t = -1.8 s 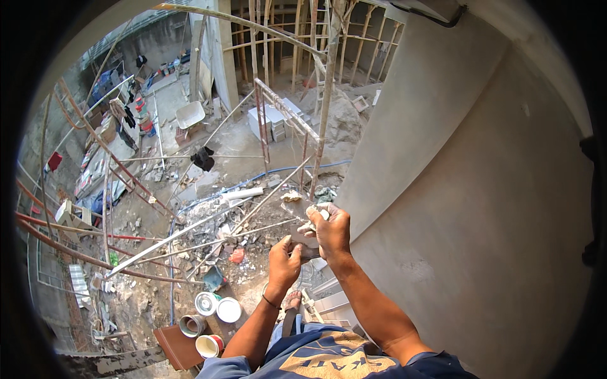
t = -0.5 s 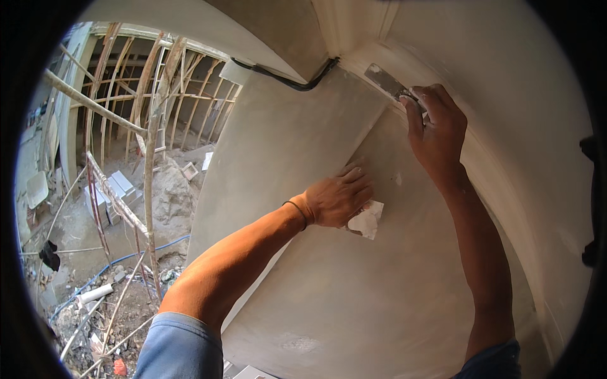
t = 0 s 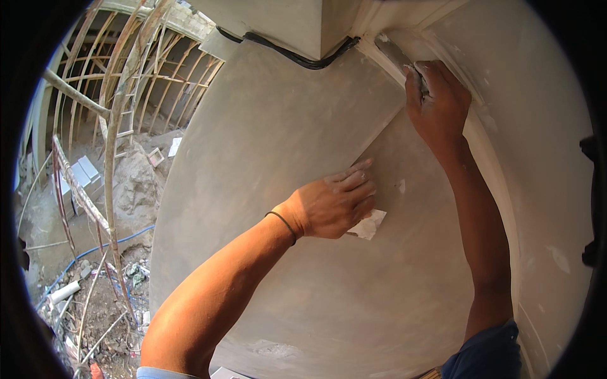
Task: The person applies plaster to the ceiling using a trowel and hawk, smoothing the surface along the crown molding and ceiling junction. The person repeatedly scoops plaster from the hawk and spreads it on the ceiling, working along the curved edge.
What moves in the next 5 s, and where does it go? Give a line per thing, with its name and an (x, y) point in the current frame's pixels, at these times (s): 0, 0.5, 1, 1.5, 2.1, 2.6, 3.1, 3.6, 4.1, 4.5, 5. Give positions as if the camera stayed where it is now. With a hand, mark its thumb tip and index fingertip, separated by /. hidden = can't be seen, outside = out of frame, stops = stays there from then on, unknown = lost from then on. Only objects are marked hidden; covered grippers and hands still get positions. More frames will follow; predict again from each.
narrow metal putty knife: (402, 61) (404, 60) (400, 49) (393, 50) (392, 49) (391, 51) (407, 74) (382, 53) (447, 187) (346, 339) (255, 356)
wide plaster scraper (hawk): (365, 224) (364, 222) (365, 221) (364, 222) (364, 221) (363, 221) (363, 221) (363, 222) (357, 220) (328, 346) outside
left hand: (364, 214)/(359, 206) (364, 212)/(358, 205) (362, 212)/(357, 206) (365, 211)/(356, 205) (365, 211)/(358, 205) (362, 211)/(356, 205) (361, 211)/(355, 206) (361, 213)/(356, 206) (357, 209)/(355, 200) (309, 332)/(320, 334) outside
right hand: (413, 74)/(418, 73) (412, 67)/(415, 64) (411, 64)/(409, 50) (406, 64)/(400, 50) (402, 65)/(397, 50) (400, 67)/(395, 54) (413, 84)/(413, 73) (387, 69)/(388, 60) (450, 198)/(453, 191) (350, 334)/(354, 324) (250, 365)/(247, 358)

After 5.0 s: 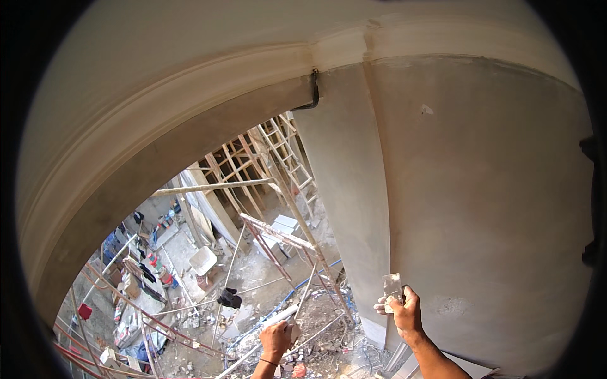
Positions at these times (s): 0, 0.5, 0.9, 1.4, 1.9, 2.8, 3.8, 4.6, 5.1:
narrow metal putty knife: (394, 291) (291, 330) (346, 255) (341, 49) (319, 47) (290, 55) (329, 56) (324, 22) (343, 8)
wide plaster scraper (hawk): (293, 333) (281, 320) (214, 309) (175, 205) (174, 205) (172, 203) (174, 200) (169, 195) (167, 191)
left hand: (294, 325)/(287, 328) (278, 323)/(274, 324) (204, 303)/(199, 303) (158, 188)/(155, 181) (153, 191)/(149, 185) (156, 188)/(146, 186) (154, 188)/(148, 184) (148, 180)/(141, 177) (146, 178)/(138, 176)
right hand: (388, 298)/(388, 293) (296, 340)/(296, 334) (343, 260)/(344, 253) (340, 52)/(347, 46) (320, 51)/(326, 46) (293, 48)/(288, 55) (336, 49)/(328, 48) (310, 28)/(332, 15) (320, 21)/(351, 4)

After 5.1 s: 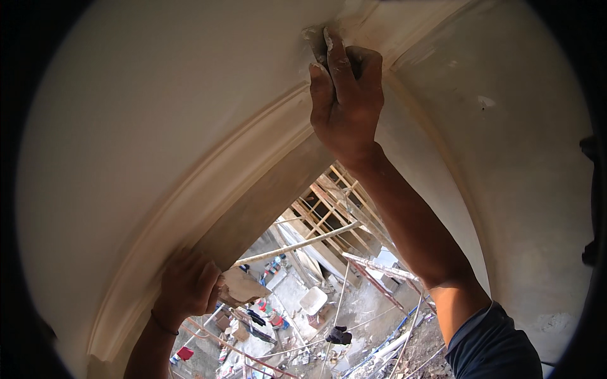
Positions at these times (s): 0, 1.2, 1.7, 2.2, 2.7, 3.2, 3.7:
narrow metal putty knife: (322, 52) (318, 87) (308, 94) (306, 94) (306, 91) (302, 98) (302, 93)
left hand: (218, 278)/(209, 279) (210, 279)/(203, 276) (210, 277)/(201, 273) (210, 276)/(200, 273) (207, 276)/(199, 271) stops
right hand: (310, 79)/(325, 42) (312, 105)/(318, 77) (304, 112)/(307, 86) (302, 113)/(306, 87) (300, 113)/(304, 87) stops

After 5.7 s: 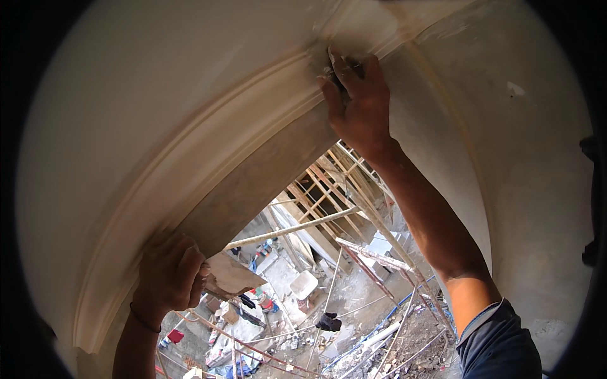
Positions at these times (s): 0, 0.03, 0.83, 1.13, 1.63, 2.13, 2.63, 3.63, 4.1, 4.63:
narrow metal putty knife: (331, 71) (329, 73) (334, 67) (323, 74) (327, 89) (317, 78) (315, 79) (326, 73) stops
right hand: (325, 80)/(330, 50) (324, 81)/(329, 52) (328, 76)/(333, 43) (320, 85)/(324, 58) (319, 104)/(322, 72) (314, 92)/(320, 67) (313, 96)/(319, 66) (323, 90)/(327, 61) stops

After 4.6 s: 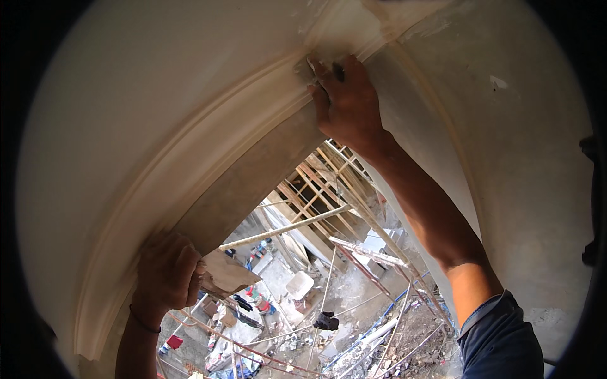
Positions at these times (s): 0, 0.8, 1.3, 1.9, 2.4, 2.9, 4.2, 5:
narrow metal putty knife: (312, 74) (316, 75) (316, 74) (315, 65) (316, 70) (337, 72) hidden (453, 362)
wide plaster scraper (hawk): (225, 273) (226, 271) (227, 270) (225, 266) (226, 265) (235, 258) (470, 374) (425, 365)
left hand: (199, 262)/(189, 264) (201, 259)/(189, 263) (200, 258)/(188, 262) (200, 258)/(189, 259) (202, 255)/(191, 256) (209, 251)/(200, 247) (444, 367)/(457, 375) (415, 369)/(414, 370)
right hand: (312, 90)/(313, 62) (318, 92)/(316, 65) (321, 88)/(316, 63) (318, 84)/(315, 57) (321, 83)/(314, 58) (335, 76)/(339, 74) (492, 363)/(470, 367) (457, 360)/(457, 363)

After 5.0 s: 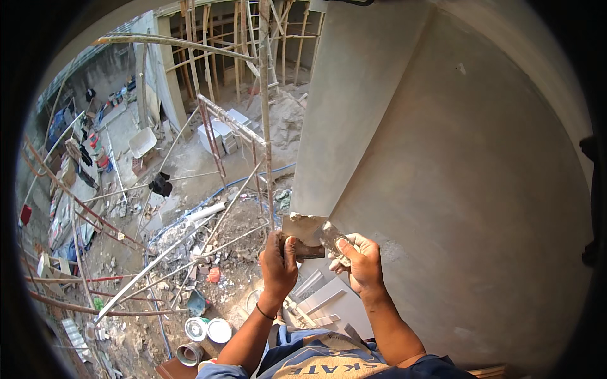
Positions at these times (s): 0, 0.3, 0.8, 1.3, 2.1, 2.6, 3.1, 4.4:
narrow metal putty knife: (333, 241) (309, 231) (308, 228) (410, 69) outside outside outside outside
wide plaster scraper (hawk): (303, 236) (300, 247) (295, 240) (370, 134) (424, 114) stops
left hand: (293, 238)/(290, 239) (295, 250)/(293, 248) (285, 238)/(282, 237) (365, 119)/(360, 116) (426, 105)/(430, 99) stops
right hand: (339, 239)/(336, 243) (314, 229)/(313, 233) (311, 241)/(310, 234) (406, 83)/(406, 72) outside outside outside outside

